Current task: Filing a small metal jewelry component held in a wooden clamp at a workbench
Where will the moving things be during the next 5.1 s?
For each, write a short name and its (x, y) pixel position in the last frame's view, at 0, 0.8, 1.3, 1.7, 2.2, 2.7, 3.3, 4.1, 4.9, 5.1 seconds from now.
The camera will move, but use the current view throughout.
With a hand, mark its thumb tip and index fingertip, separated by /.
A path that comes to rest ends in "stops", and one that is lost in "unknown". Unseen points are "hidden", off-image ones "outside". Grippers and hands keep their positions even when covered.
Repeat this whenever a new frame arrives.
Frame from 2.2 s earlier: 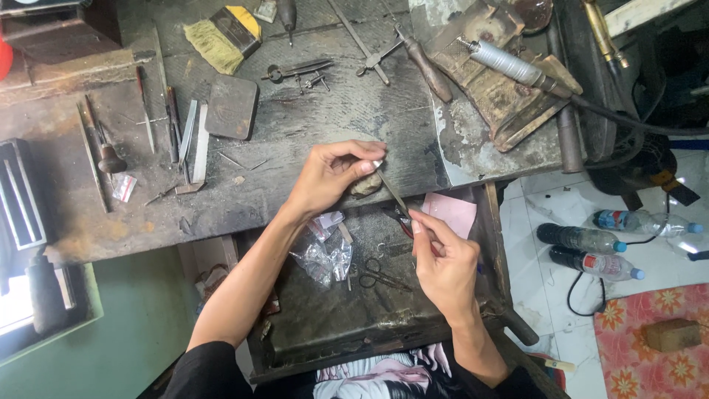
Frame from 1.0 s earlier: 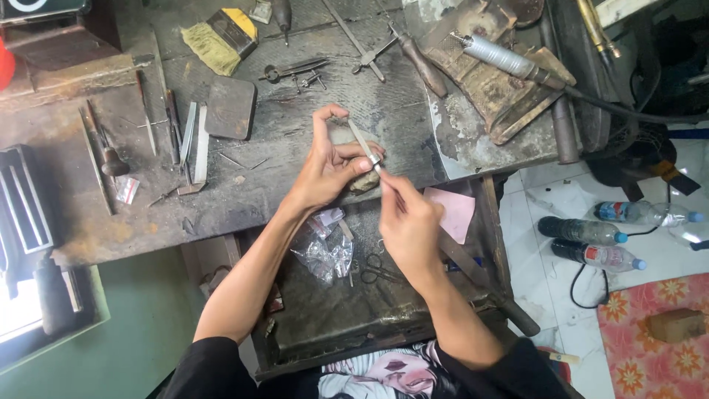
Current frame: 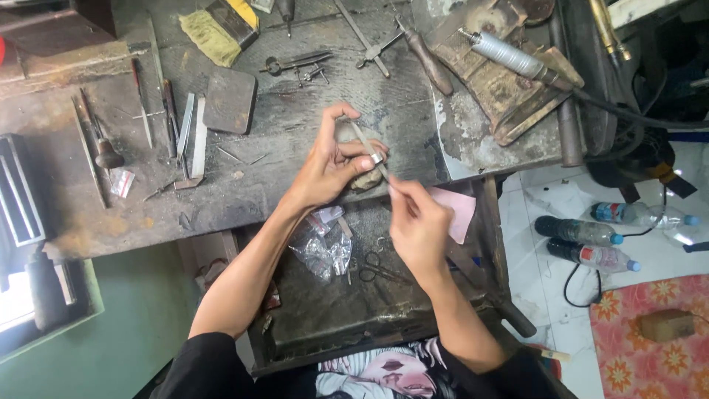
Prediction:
slim metal hand file: (374, 158) (376, 157) (378, 163) (385, 179) (395, 197) (375, 156) (378, 154) (370, 152) (372, 148) (397, 199)
right hand: (395, 187)/(386, 181) (392, 184)/(384, 178) (390, 198)/(382, 192) (399, 206)/(390, 203) (409, 223)/(403, 214) (395, 187)/(386, 185) (399, 183)/(387, 169) (393, 184)/(381, 171) (392, 182)/(382, 171) (418, 232)/(408, 217)

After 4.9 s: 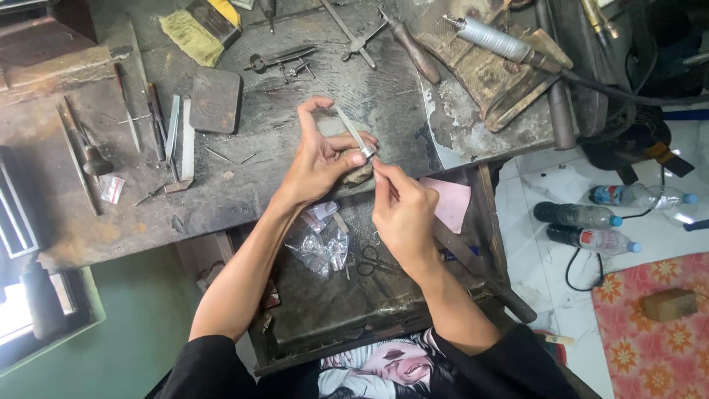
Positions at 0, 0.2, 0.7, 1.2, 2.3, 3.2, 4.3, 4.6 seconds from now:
slim metal hand file: (359, 141) (387, 191) (376, 169) (360, 142) (385, 191) (360, 144) (388, 192) (373, 162)
left hand: (364, 160)/(333, 108) (363, 158)/(331, 110) (364, 159)/(335, 112) (363, 160)/(337, 116) (363, 156)/(336, 121) (365, 159)/(335, 121) (364, 157)/(336, 129) (364, 156)/(337, 129)
right hand: (382, 174)/(370, 163) (410, 223)/(399, 209) (393, 201)/(381, 193) (383, 176)/(372, 171) (402, 218)/(393, 209) (389, 176)/(378, 166) (408, 224)/(398, 212) (389, 191)/(381, 179)

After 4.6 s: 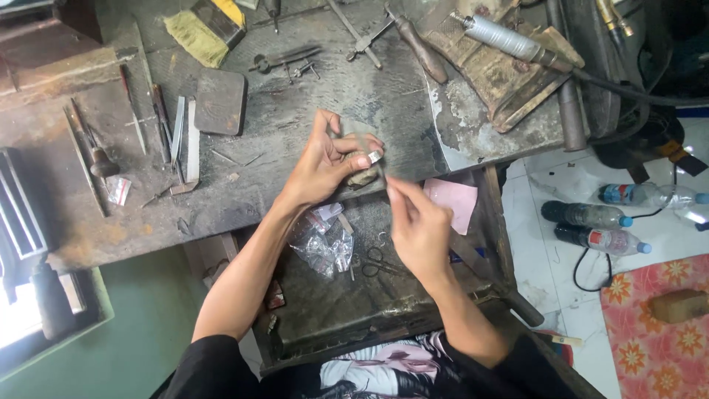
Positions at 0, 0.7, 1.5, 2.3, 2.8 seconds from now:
slim metal hand file: (377, 165) (369, 148) (389, 188) (392, 191) (375, 154)
left hand: (368, 159)/(341, 131) (369, 156)/(341, 134) (368, 153)/(372, 142) (368, 155)/(345, 114) (366, 152)/(344, 122)
right hand: (393, 194)/(384, 182) (392, 184)/(384, 174) (409, 214)/(396, 196) (414, 221)/(400, 208) (397, 179)/(392, 166)

